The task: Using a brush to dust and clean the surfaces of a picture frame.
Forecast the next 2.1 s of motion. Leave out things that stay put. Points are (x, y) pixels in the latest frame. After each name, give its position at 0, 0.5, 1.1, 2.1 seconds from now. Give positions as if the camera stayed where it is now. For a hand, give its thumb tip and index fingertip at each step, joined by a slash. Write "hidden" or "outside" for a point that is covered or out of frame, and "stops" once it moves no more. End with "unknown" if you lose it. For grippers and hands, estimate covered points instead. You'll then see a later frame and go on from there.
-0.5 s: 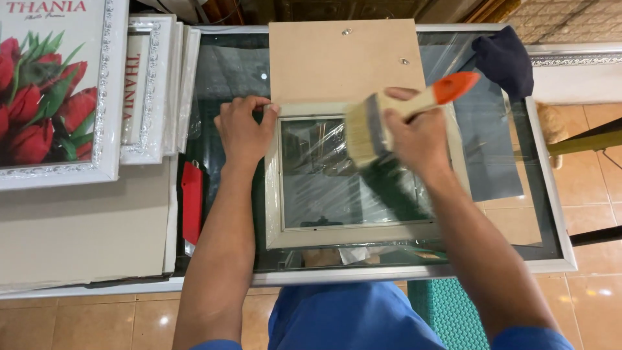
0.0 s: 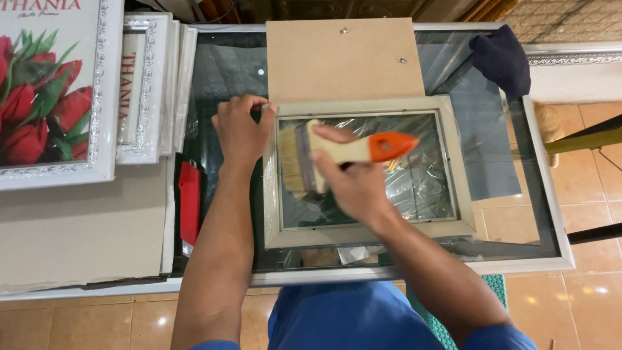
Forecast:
wide paintbrush with orange-tipped handle: (342, 154) (497, 145) (540, 187) (454, 95)
left hand: (274, 110)/(266, 107) (274, 110)/(267, 109) (271, 108)/(260, 99) (456, 111)/(451, 103)
right hand: (311, 158)/(311, 130) (470, 142)/(474, 118) (514, 185)/(522, 155) (505, 94)/(461, 84)

